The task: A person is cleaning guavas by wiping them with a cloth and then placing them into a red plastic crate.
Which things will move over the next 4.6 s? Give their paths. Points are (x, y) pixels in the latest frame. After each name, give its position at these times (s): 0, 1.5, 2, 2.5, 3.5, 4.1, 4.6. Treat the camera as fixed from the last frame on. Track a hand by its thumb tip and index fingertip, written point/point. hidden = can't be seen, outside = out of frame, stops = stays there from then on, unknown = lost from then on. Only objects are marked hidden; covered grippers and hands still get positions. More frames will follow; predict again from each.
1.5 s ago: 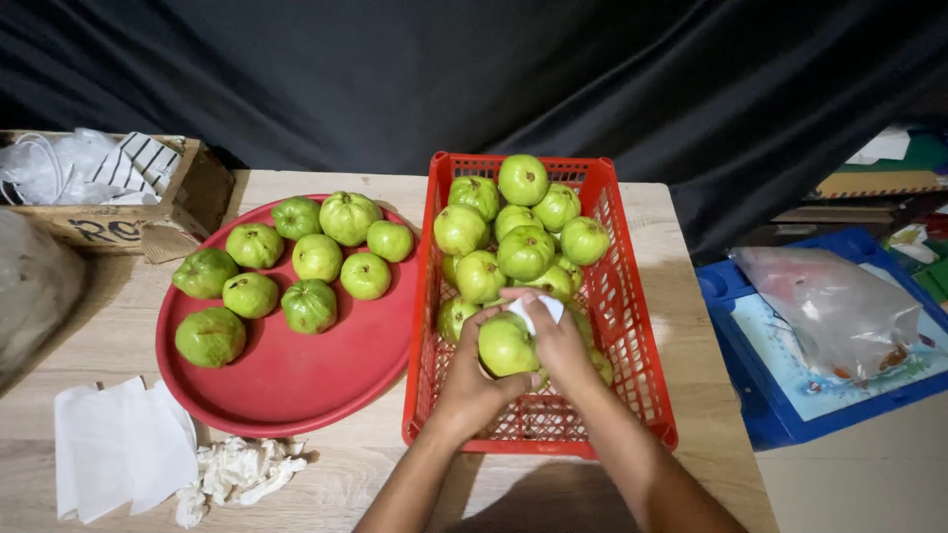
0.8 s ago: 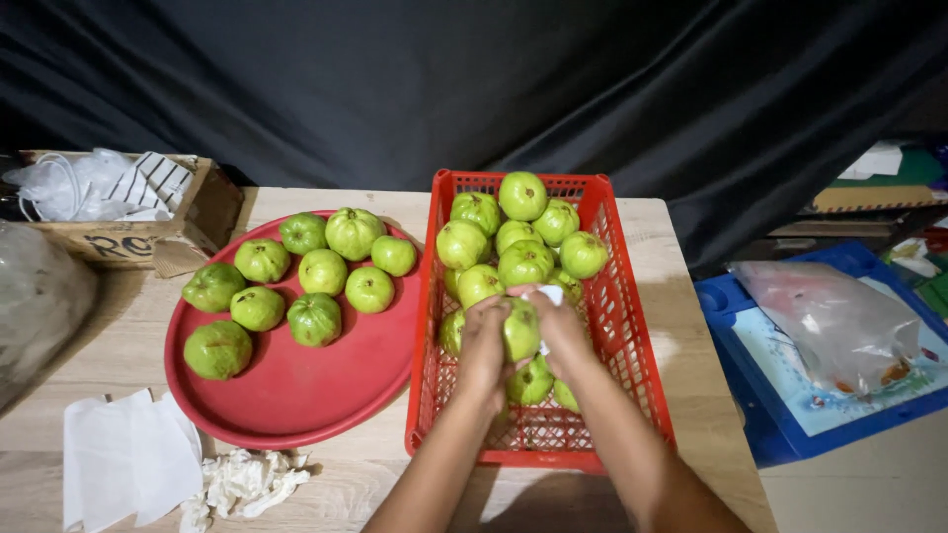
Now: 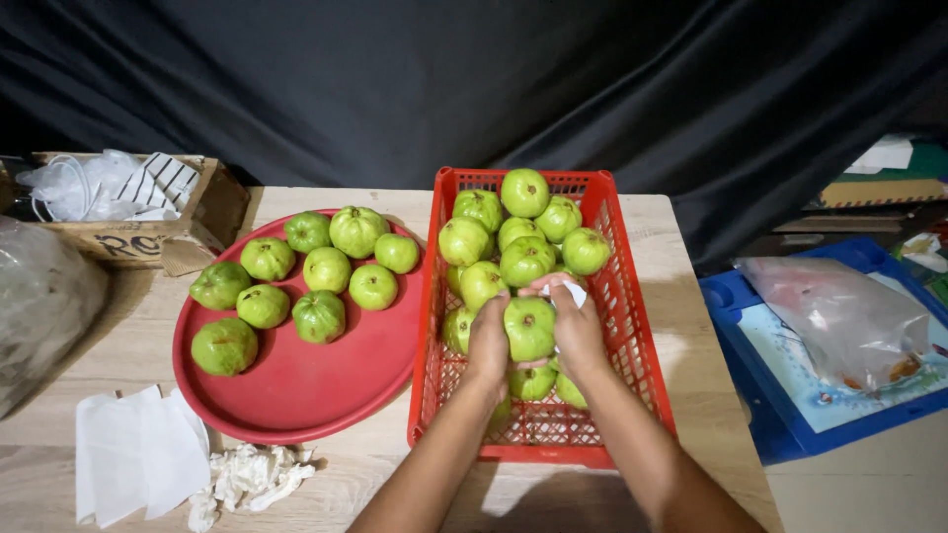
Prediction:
light green guava: (529, 329) (540, 334) (520, 342) hidden hidden (531, 331) (507, 332)
white wiping tissue: (569, 295) (573, 300) (536, 322) (500, 360) (498, 366) (568, 315) (502, 322)
left hand: (508, 288)/(517, 299) (539, 299)/(530, 316) (517, 302)/(526, 311) (493, 301)/(513, 306) (484, 291)/(522, 301) (510, 291)/(535, 313) (482, 295)/(517, 302)
right hand: (556, 282)/(533, 285) (567, 282)/(540, 275) (524, 310)/(501, 297) (484, 339)/(465, 323) (477, 349)/(461, 319) (577, 283)/(553, 270) (487, 346)/(499, 295)

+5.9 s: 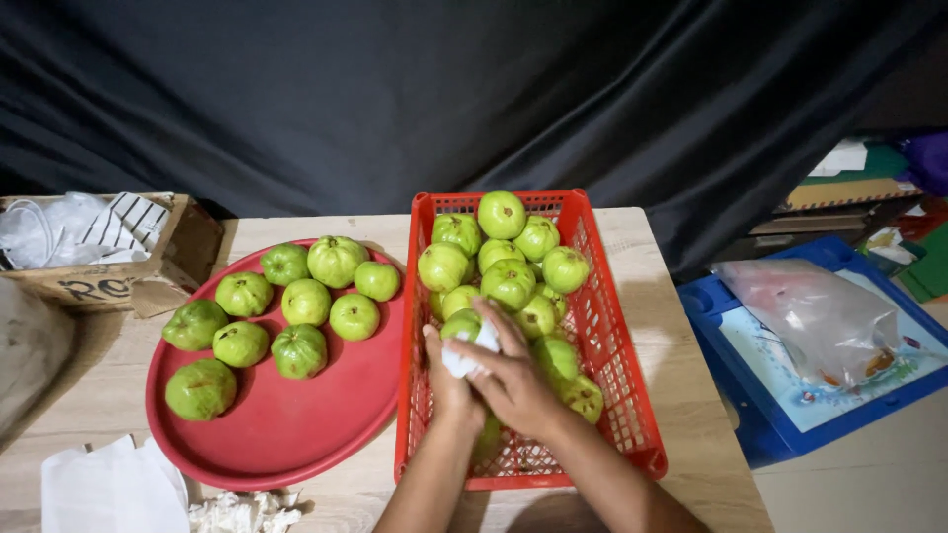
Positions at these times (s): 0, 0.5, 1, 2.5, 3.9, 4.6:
light green guava: (464, 335) (500, 346) (506, 352) (498, 343) (508, 339) (539, 342)
white wiping tissue: (471, 351) (512, 308) (511, 309) (496, 332) (520, 312) (543, 301)
left hand: (428, 325)/(468, 322) (460, 320)/(501, 309) (489, 317)/(512, 311) (525, 355)/(479, 306) (541, 363)/(493, 312) (553, 379)/(526, 306)
right hand: (474, 366)/(445, 343) (510, 327)/(499, 301) (515, 320)/(506, 305) (495, 349)/(477, 333) (532, 320)/(515, 299) (556, 305)/(556, 298)

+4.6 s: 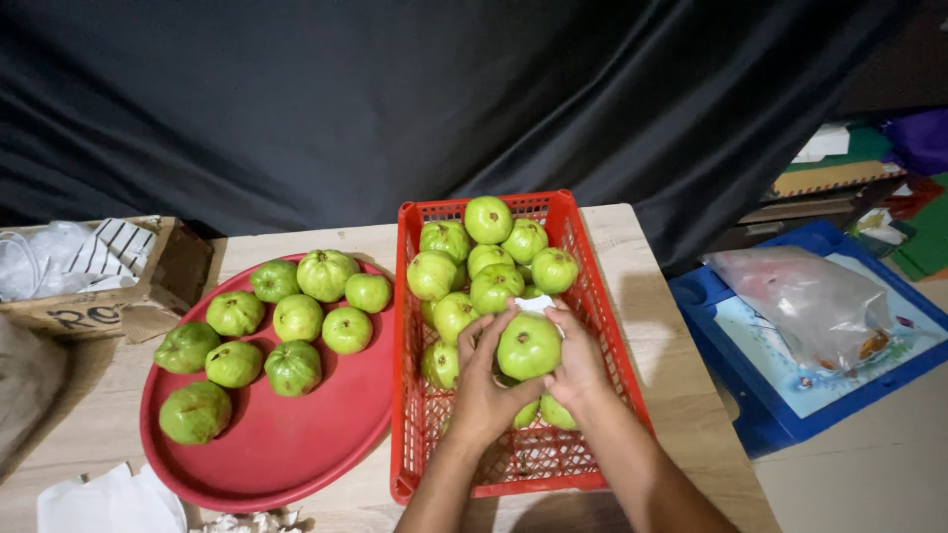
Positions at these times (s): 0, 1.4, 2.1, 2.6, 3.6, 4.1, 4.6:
light green guava: (529, 346) (465, 321) (495, 340) (488, 341) (494, 347) (459, 343) (476, 380)
white wiping tissue: (532, 305) (485, 315) (519, 316) (513, 337) (512, 325) (548, 302) (532, 313)
left hand: (545, 383)/(513, 311) (447, 320)/(488, 313) (482, 330)/(512, 338) (454, 327)/(502, 340) (460, 328)/(512, 335) (483, 353)/(432, 332) (485, 407)/(454, 363)
right hand: (545, 308)/(545, 301) (500, 347)/(485, 301) (525, 327)/(525, 328) (515, 336)/(519, 342) (521, 328)/(512, 326) (562, 303)/(557, 306) (547, 315)/(541, 317)

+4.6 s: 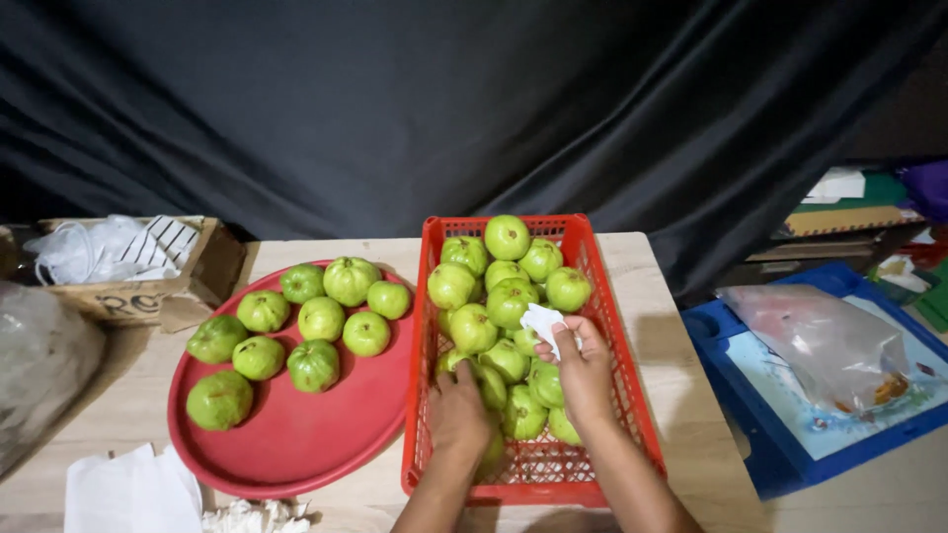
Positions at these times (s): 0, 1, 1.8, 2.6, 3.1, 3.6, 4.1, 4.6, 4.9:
light green guava: (486, 388) (467, 383) stops
darker green ribbed guava: (314, 366) (314, 366) (319, 354) (453, 323) (505, 370) (522, 373) (510, 380) (505, 388) (523, 393)
white wiping tissue: (544, 324) (498, 376) (491, 398) (530, 340) (497, 353) (526, 332) (494, 347) (490, 354) (505, 344)
left hand: (493, 415)/(466, 370) (412, 354)/(425, 349) (349, 360)/(285, 352) (411, 314)/(482, 312) (483, 351)/(510, 346) (516, 355)/(525, 354) (490, 352)/(501, 349) (479, 350)/(501, 347) (499, 356)/(522, 356)
right hand: (558, 326)/(551, 328) (505, 375)/(501, 374) (499, 393)/(492, 392) (540, 338)/(534, 342) (507, 361)/(501, 359) (541, 332)/(538, 341) (514, 360)/(493, 341) (511, 378)/(486, 357) (515, 346)/(498, 338)

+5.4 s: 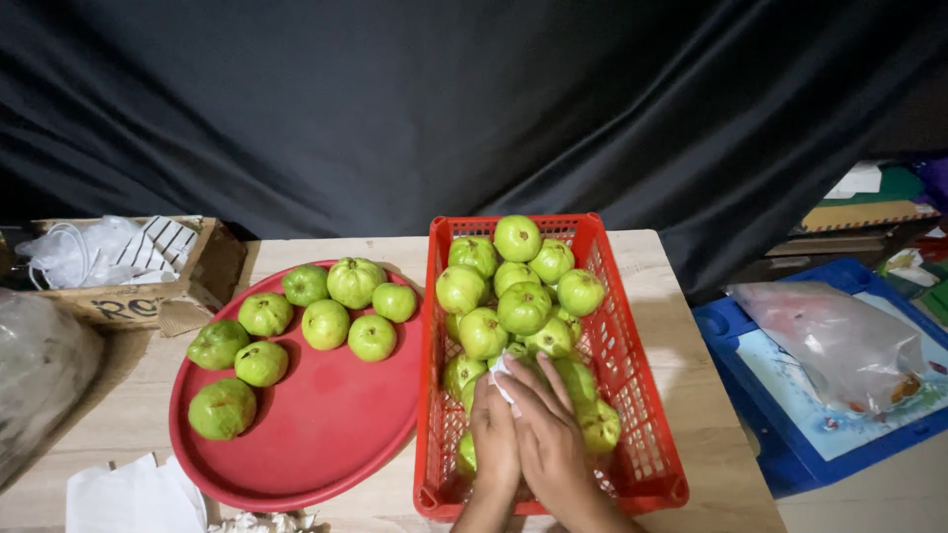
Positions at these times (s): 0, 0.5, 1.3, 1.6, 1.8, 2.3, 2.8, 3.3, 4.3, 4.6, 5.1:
darker green ribbed guava: (539, 410) (544, 409) (533, 400) (529, 392) (508, 384) (527, 388) (514, 379) (522, 388) (515, 389) (549, 395) (547, 386)
white wiping tissue: (502, 379) (525, 363) (555, 367) (549, 365) (530, 375) (541, 358) (541, 348) (534, 349) (537, 362) (568, 362) (507, 375)
left hand: (495, 380)/(516, 375) (517, 383)/(533, 372) (495, 366)/(532, 371) (516, 364)/(546, 367) (492, 366)/(518, 367) (505, 365)/(534, 364) (484, 367)/(518, 355) (505, 360)/(538, 364) (495, 364)/(516, 362) (547, 370)/(549, 372) (505, 345)/(512, 356)
right hand: (521, 408)/(499, 372) (528, 359)/(512, 361) (549, 332)/(519, 360) (528, 357)/(519, 345) (507, 397)/(514, 347) (541, 328)/(511, 344) (542, 343)/(518, 334) (528, 378)/(517, 336) (526, 379)/(520, 343) (551, 343)/(532, 342) (522, 378)/(503, 339)

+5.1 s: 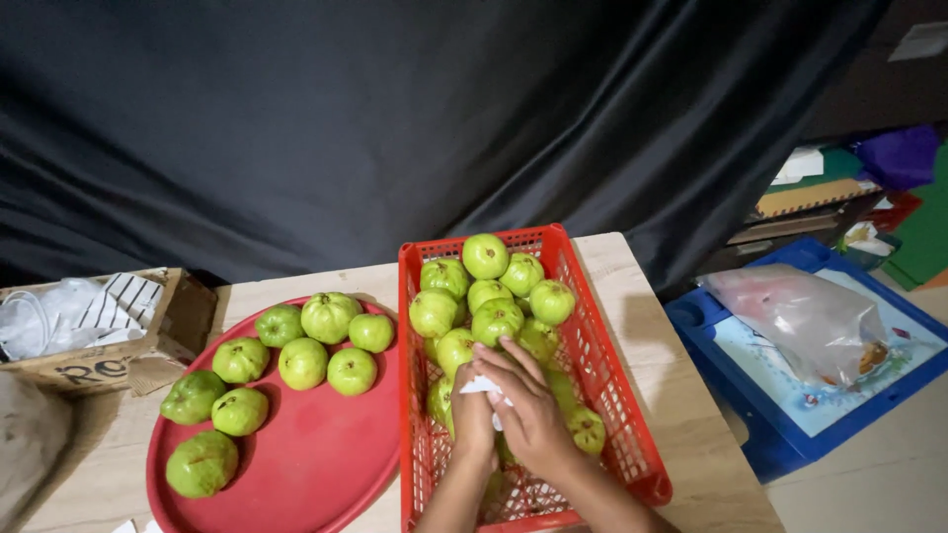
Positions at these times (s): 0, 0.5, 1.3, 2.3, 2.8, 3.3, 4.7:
darker green ribbed guava: (524, 398) (522, 390) (515, 411) (500, 416) (517, 404) (533, 403) (532, 409)
white wiping tissue: (483, 392) (547, 359) (530, 366) (499, 402) (544, 369) (557, 356) (524, 362)
left hand: (481, 362)/(489, 372) (525, 376)/(493, 361) (496, 375)/(508, 375) (480, 370)/(499, 369) (494, 368)/(515, 366) (516, 366)/(528, 358) (520, 385)/(533, 372)
right hand: (499, 393)/(475, 356) (549, 344)/(536, 348) (530, 360)/(508, 337) (501, 403)/(479, 367) (545, 352)/(520, 350) (560, 351)/(569, 315) (539, 356)/(513, 350)

